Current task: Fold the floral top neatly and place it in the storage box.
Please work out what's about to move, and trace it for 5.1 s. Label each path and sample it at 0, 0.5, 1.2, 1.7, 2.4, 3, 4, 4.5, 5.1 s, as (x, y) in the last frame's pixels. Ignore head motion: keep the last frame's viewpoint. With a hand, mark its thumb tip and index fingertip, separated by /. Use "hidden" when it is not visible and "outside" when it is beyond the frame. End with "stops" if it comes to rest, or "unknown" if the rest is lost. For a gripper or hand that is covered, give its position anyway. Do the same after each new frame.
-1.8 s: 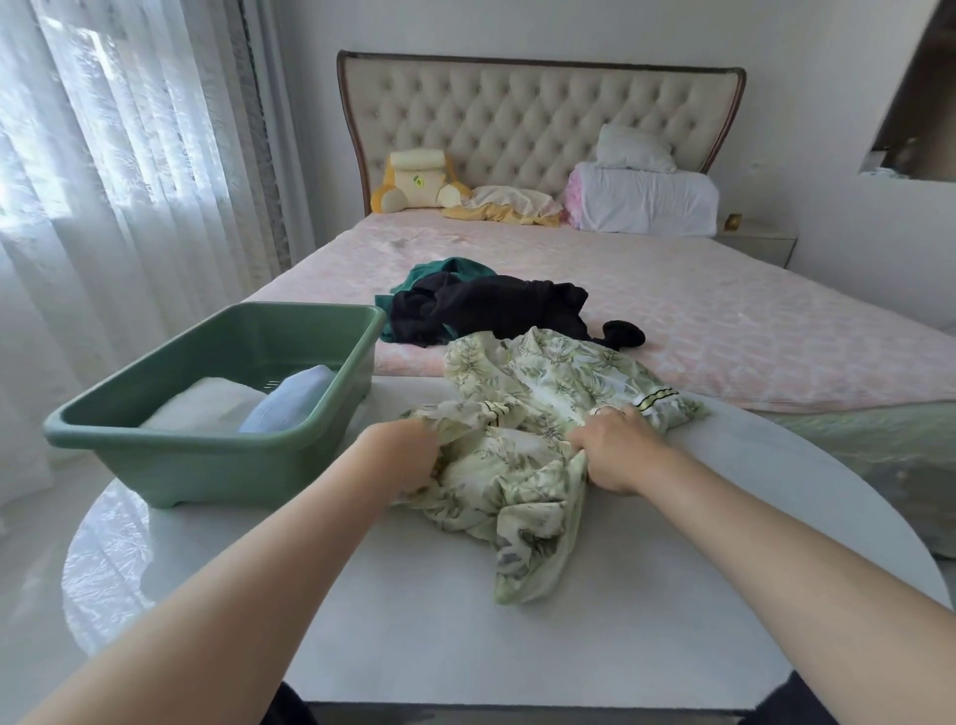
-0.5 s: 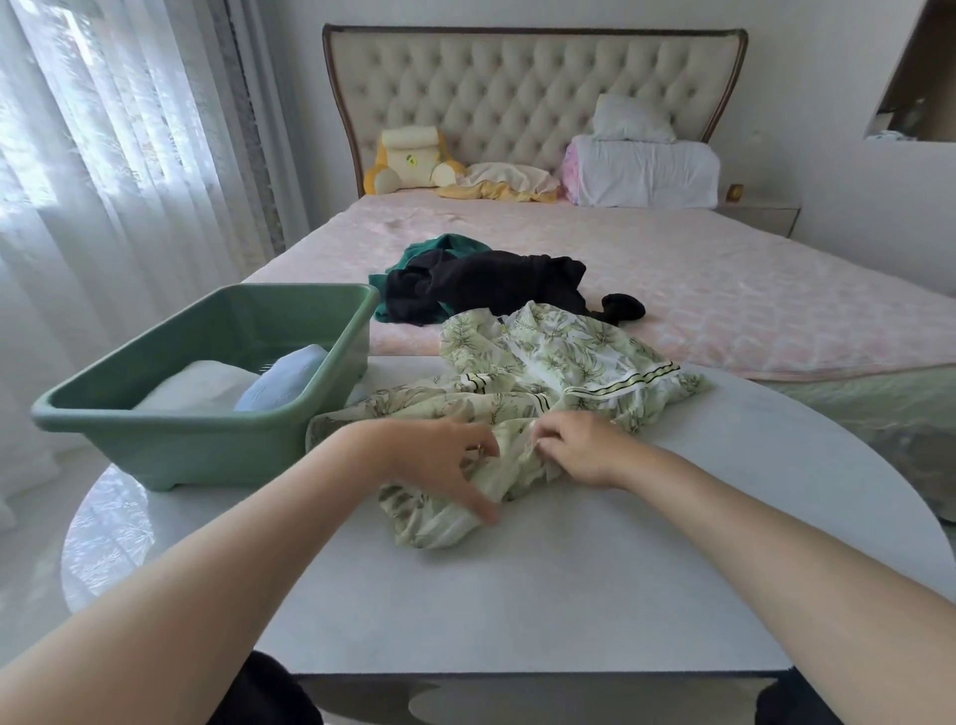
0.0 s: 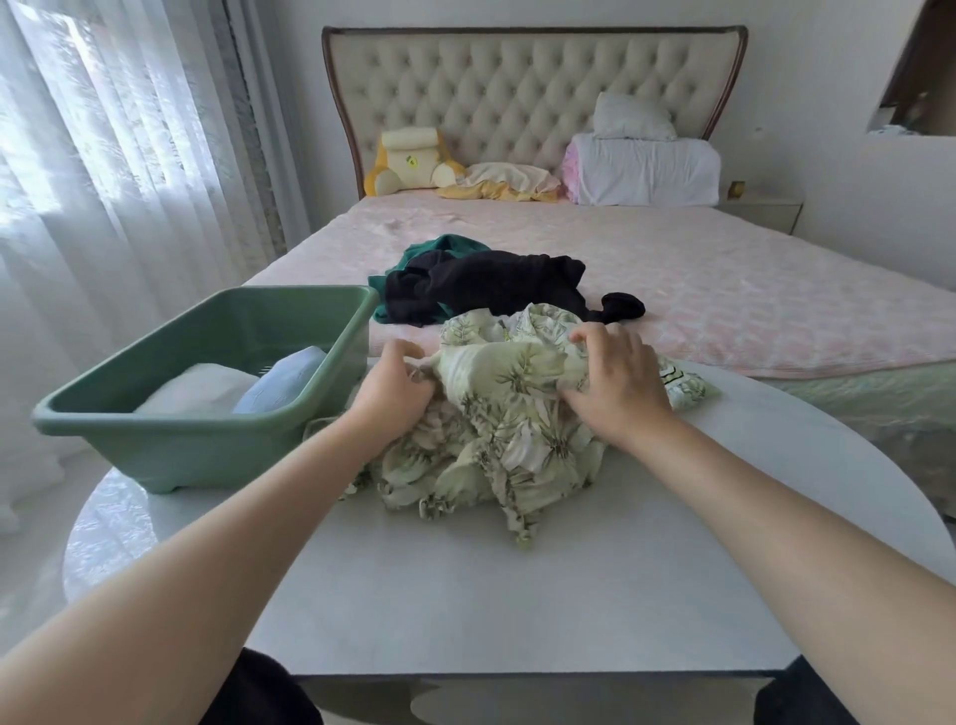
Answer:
green floral hooded top: (505, 411) (509, 409) (525, 419) (528, 423) (539, 472) (519, 480) (524, 483) (539, 517) (539, 549)
left hand: (427, 383)/(423, 361) (468, 473)/(478, 442) (467, 488)/(486, 439) (518, 467)/(499, 446) (492, 501)/(506, 510) (446, 470)/(404, 461) (559, 436)/(553, 414) (609, 493)/(592, 449) (512, 437)/(478, 436)
right hand: (575, 391)/(579, 351) (516, 483)/(514, 450) (676, 472)/(658, 455) (607, 466)/(552, 441) (591, 520)/(614, 568) (551, 462)/(545, 433) (629, 473)/(636, 465) (645, 462)/(646, 466) (575, 477)/(585, 479)

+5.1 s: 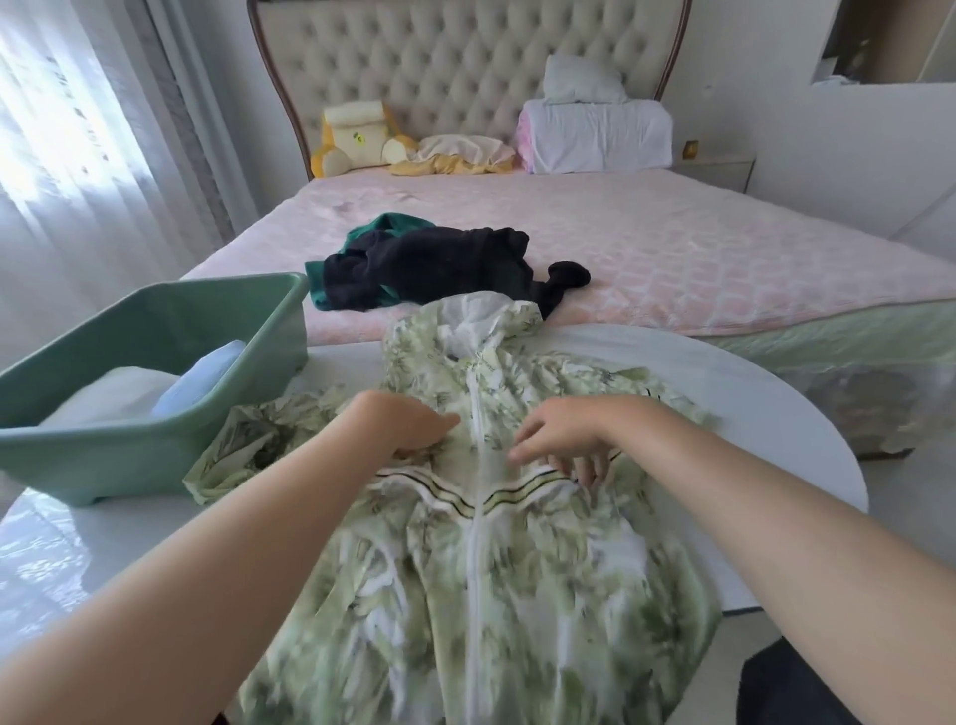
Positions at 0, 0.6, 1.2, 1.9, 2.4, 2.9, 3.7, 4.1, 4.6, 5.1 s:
green floral hooded top: (478, 523) (472, 506) (474, 504) (485, 503) (495, 504) (502, 507) (496, 499) (496, 504) (502, 497) (505, 491)
left hand: (447, 416)/(418, 417) (512, 380)/(501, 386) (510, 352)/(515, 354) (529, 360)/(529, 337) (535, 387)/(537, 367) (361, 381)/(366, 388) (382, 426)/(382, 395) (389, 372)/(378, 363) (414, 361)/(410, 354) (427, 343)/(427, 318)
right hand: (505, 450)/(520, 450) (601, 389)/(585, 377) (663, 375)/(659, 364) (656, 384)/(654, 373) (551, 414)/(544, 371) (494, 388)/(459, 366) (403, 382)/(390, 347) (456, 398)/(466, 362) (499, 320)/(488, 324) (522, 317)/(508, 313)

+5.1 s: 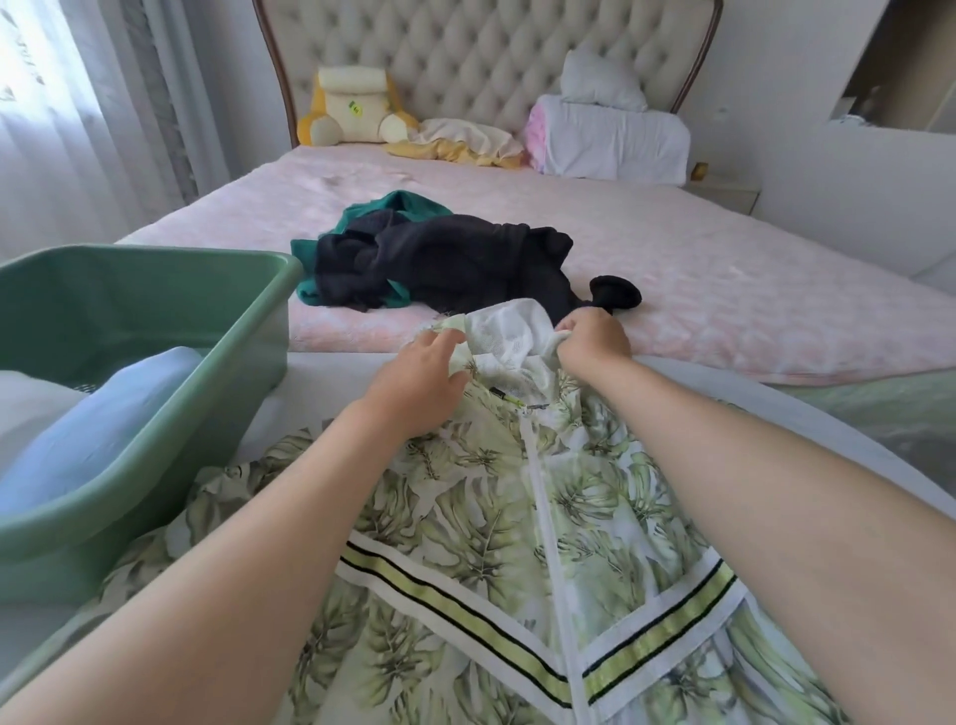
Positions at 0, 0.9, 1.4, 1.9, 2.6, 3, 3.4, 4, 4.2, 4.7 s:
green floral hooded top: (553, 583) (560, 648) (570, 674) (572, 684) (577, 682) (576, 684) (587, 702) (561, 652) (551, 630) (549, 621)
left hand: (460, 369)/(461, 334) (448, 446)/(469, 431) (456, 486)/(452, 480) (463, 471)/(512, 447) (460, 421)/(466, 395) (420, 443)/(462, 444) (497, 602)/(502, 616) (469, 421)/(434, 450) (435, 398)/(456, 379) (393, 384)/(414, 369)
right hand: (579, 344)/(559, 336) (544, 475)/(563, 495) (657, 495)/(625, 512) (599, 484)/(561, 505) (615, 402)/(619, 378) (642, 425)/(650, 421) (657, 557)/(656, 584) (595, 445)/(572, 425) (601, 396)/(592, 381) (615, 399)/(600, 376)

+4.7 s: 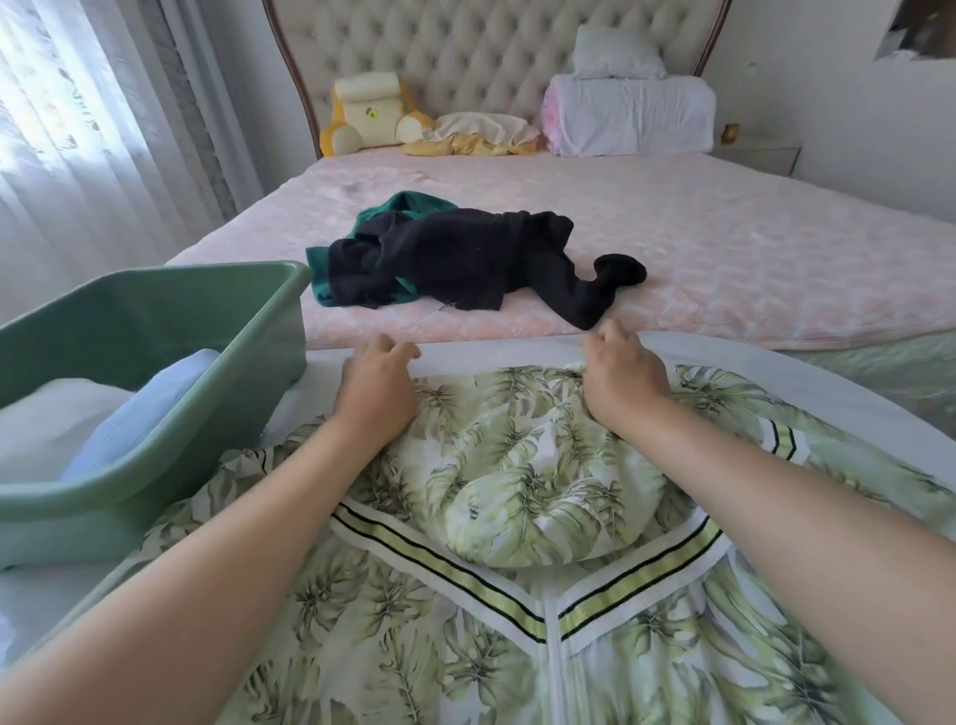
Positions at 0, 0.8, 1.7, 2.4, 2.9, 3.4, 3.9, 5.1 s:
green floral hooded top: (547, 583) (548, 590) (551, 629) (554, 622) (549, 597) (548, 598) (552, 630) (550, 648)
left hand: (394, 372)/(414, 357) (467, 430)/(498, 392) (433, 509)/(476, 509) (571, 564)/(550, 467) (526, 470)/(511, 397) (473, 441)/(435, 392) (336, 497)/(360, 464) (382, 427)/(429, 389)
right hand: (606, 374)/(592, 353) (520, 438)/(543, 373) (561, 545)/(542, 510) (533, 503)/(556, 428) (522, 464)/(521, 393) (511, 432)/(523, 381) (387, 495)/(379, 444) (510, 439)/(512, 443)

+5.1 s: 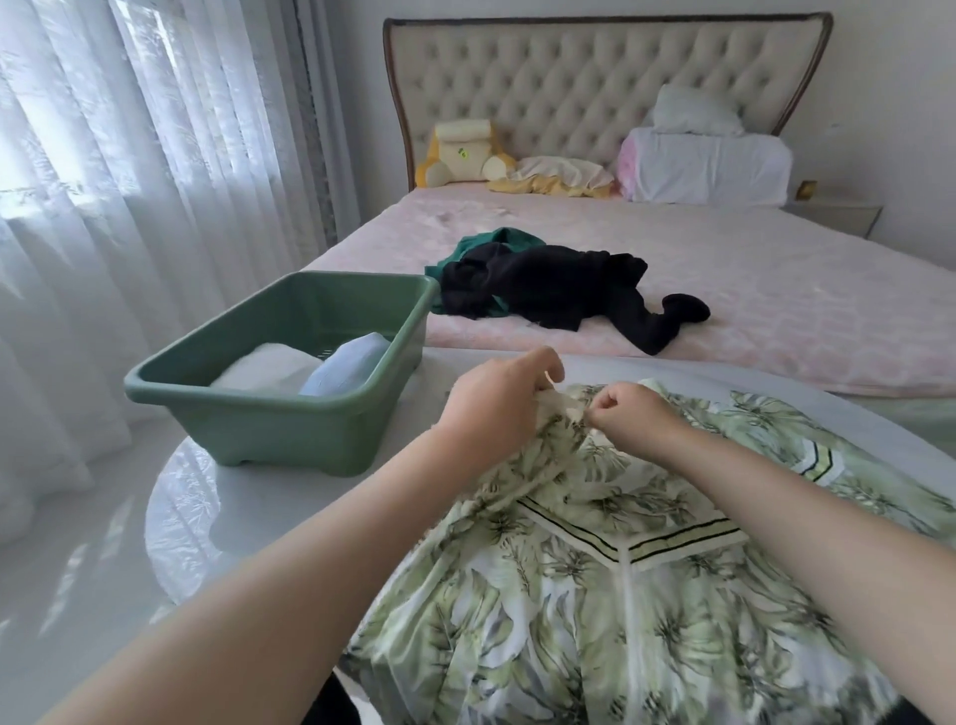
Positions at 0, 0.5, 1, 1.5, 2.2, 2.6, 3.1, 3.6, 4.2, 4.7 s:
left hand: (517, 391)/(552, 369) (536, 372)/(555, 348) (529, 424)/(528, 425) (557, 429)/(527, 455) (509, 498)/(530, 484) (564, 496)/(538, 514) (469, 408)/(475, 405) (555, 445)/(530, 426) (544, 438)/(537, 403) (557, 446)/(552, 404)
right hand: (597, 418)/(598, 422) (646, 408)/(660, 419) (662, 451)/(594, 368) (620, 434)/(585, 427) (654, 431)/(637, 451) (615, 473)/(678, 479) (655, 463)/(682, 465) (702, 430)/(685, 400) (686, 444)/(659, 425) (643, 465)/(637, 430)

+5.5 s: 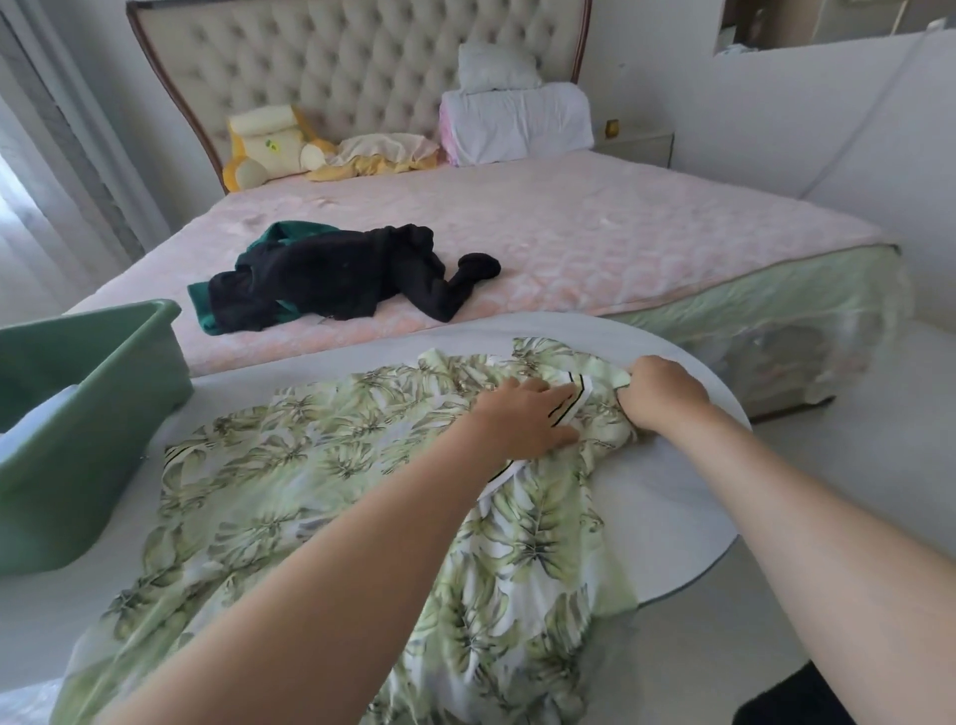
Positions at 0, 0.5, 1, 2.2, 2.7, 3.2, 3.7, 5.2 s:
green floral hooded top: (396, 538) (390, 535) (380, 547) (381, 556) (366, 564) (365, 566) (369, 565) (409, 542)
left hand: (576, 429)/(571, 379) (539, 362)/(540, 365) (398, 393)/(411, 393) (334, 503)/(347, 457) (298, 460)/(291, 451) (224, 470)/(260, 485) (238, 481)/(177, 506) (278, 413)/(281, 390)
right hand: (633, 389)/(634, 383) (592, 299)/(583, 324) (526, 365)/(506, 360) (405, 427)/(390, 430) (349, 476)/(360, 440) (325, 466)/(341, 428) (306, 466)/(350, 428) (445, 400)/(458, 356)

